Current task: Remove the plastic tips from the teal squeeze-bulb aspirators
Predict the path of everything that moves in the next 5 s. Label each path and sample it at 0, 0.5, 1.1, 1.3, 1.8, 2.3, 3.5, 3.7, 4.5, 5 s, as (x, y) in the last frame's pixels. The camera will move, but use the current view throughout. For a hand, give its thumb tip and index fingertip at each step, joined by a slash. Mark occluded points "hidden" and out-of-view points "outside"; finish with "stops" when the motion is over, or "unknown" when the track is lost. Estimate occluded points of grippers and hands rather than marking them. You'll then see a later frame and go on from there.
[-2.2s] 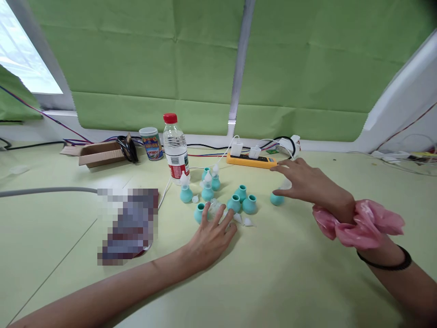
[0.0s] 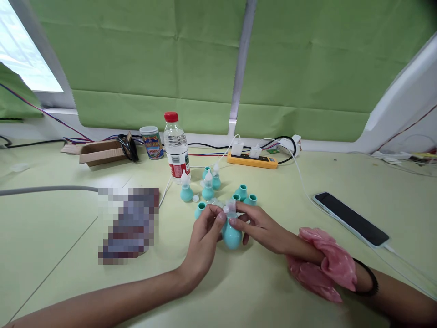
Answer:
teal squeeze bulb: (231, 234) (255, 239) (256, 241) (256, 241) (262, 236) (261, 220) (270, 242) (270, 229) (257, 191) (257, 193)
teal squeeze bulb: (200, 210) (200, 210) hidden hidden hidden hidden hidden hidden hidden (224, 208)
clear plastic connector: (230, 209) (236, 207) (237, 208) (237, 207) (237, 212) (243, 197) hidden hidden hidden hidden
left hand: (227, 213)/(226, 222) (233, 216)/(234, 213) (228, 220)/(238, 216) (229, 219)/(235, 218) (231, 217)/(232, 224) (210, 205)/(214, 209) (230, 211)/(214, 220) (224, 210)/(216, 205) (208, 213)/(213, 204) (228, 214)/(229, 191)
right hand: (230, 223)/(230, 225) (241, 212)/(235, 222) (242, 213)/(237, 225) (241, 211)/(239, 226) (242, 215)/(239, 227) (246, 204)/(242, 216) (256, 263)/(260, 260) (253, 235)/(258, 236) (252, 193)/(254, 192) (244, 209)/(239, 189)

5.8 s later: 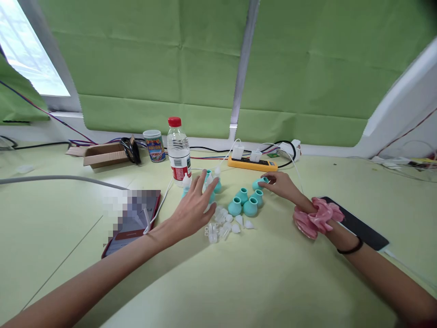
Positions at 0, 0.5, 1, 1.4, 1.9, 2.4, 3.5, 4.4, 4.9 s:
teal squeeze bulb: (210, 194) (210, 194) (210, 200) (245, 229) (246, 217) (250, 218) (250, 235) (257, 231) (254, 218)
white cone tip: (210, 180) (210, 180) (213, 192) (218, 208) (218, 208) hidden hidden hidden hidden
clear plastic connector: hidden hidden hidden (231, 218) (230, 212) (232, 204) (238, 209) (238, 208) (241, 197)
left hand: (212, 202)/(218, 181) (208, 196)/(214, 185) (208, 193)/(206, 192) (226, 205)/(213, 207) (222, 209)/(222, 204) (214, 216)/(225, 203) (231, 214)/(234, 221) (232, 213)/(230, 218) (216, 226)/(219, 231)
right hand: (259, 182)/(260, 179) (260, 179)/(254, 175) (256, 179)/(254, 173) (248, 213)/(236, 194) (233, 219)/(234, 220) (235, 209)/(235, 213) (242, 215)/(236, 224) (246, 207)/(238, 222) (245, 201)/(239, 211)

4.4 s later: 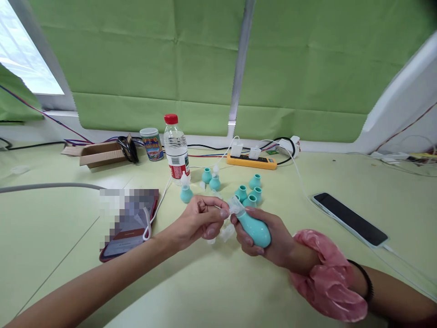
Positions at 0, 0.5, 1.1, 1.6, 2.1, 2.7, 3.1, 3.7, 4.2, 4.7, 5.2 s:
teal squeeze bulb: (255, 230) (252, 216) (242, 245) (241, 242) (243, 265) (233, 243) (280, 213) (272, 191) stops
teal squeeze bulb: (186, 195) (186, 195) (186, 195) (186, 195) (186, 195) (186, 195) (192, 197) (203, 199) (213, 202) (225, 216) (240, 226)
white cone tip: (184, 179) (184, 179) (184, 179) (184, 179) (184, 179) (184, 179) (187, 180) (191, 183) (196, 186) (204, 194) (213, 207)
white cone tip: hidden hidden hidden hidden hidden hidden (267, 229) (267, 229) (267, 229) (249, 227) (245, 250)
clear plastic connector: (236, 206) (239, 194) (227, 242) (223, 241) hidden hidden hidden hidden hidden hidden hidden
clear plastic connector: (186, 185) (186, 185) (186, 185) (186, 185) (186, 185) (186, 185) (190, 187) (197, 190) (204, 193) (214, 202) (225, 214)
left hand: (230, 212)/(228, 216) (215, 224)/(218, 229) (236, 222)/(214, 244) (239, 220)/(215, 240) (220, 213)/(226, 206) (219, 206)/(227, 198) (198, 190)/(204, 176) (190, 187)/(201, 184) (205, 189)/(211, 181) (214, 200)/(217, 194) (225, 211)/(221, 207)
right hand: (244, 204)/(236, 220) (243, 199)/(237, 209) (224, 263)/(230, 264) (230, 268)/(241, 266) (236, 288)/(245, 273) (229, 255)/(227, 249) (275, 223)/(271, 218) (270, 197)/(264, 191) (281, 230)/(278, 223) (253, 228)/(252, 236) (230, 218)/(228, 229)

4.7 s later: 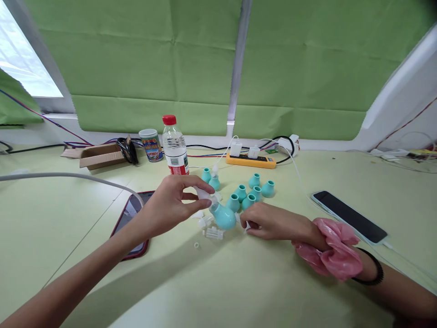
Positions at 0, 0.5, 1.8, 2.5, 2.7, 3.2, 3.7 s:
teal squeeze bulb: (224, 216) (239, 225) (246, 222) (244, 226) (243, 226) (253, 222) (241, 239)
white cone tip: (203, 194) (212, 207) hidden hidden hidden hidden hidden
white cone tip: (248, 226) (244, 249) hidden hidden hidden hidden hidden
clear plastic connector: (212, 202) (224, 213) (230, 217) (229, 217) (229, 218) (233, 219) hidden
left hand: (212, 200)/(216, 194) (224, 211)/(220, 207) (226, 219)/(227, 218) (223, 220)/(223, 225) (224, 223)/(220, 229) (216, 211)/(217, 216) (231, 223)/(220, 241)
right hand: (253, 228)/(251, 235) (229, 218)/(227, 228) (237, 222)/(236, 218) (237, 228)/(237, 219) (236, 229)/(240, 223) (244, 225)/(257, 228) (230, 243)/(232, 241)

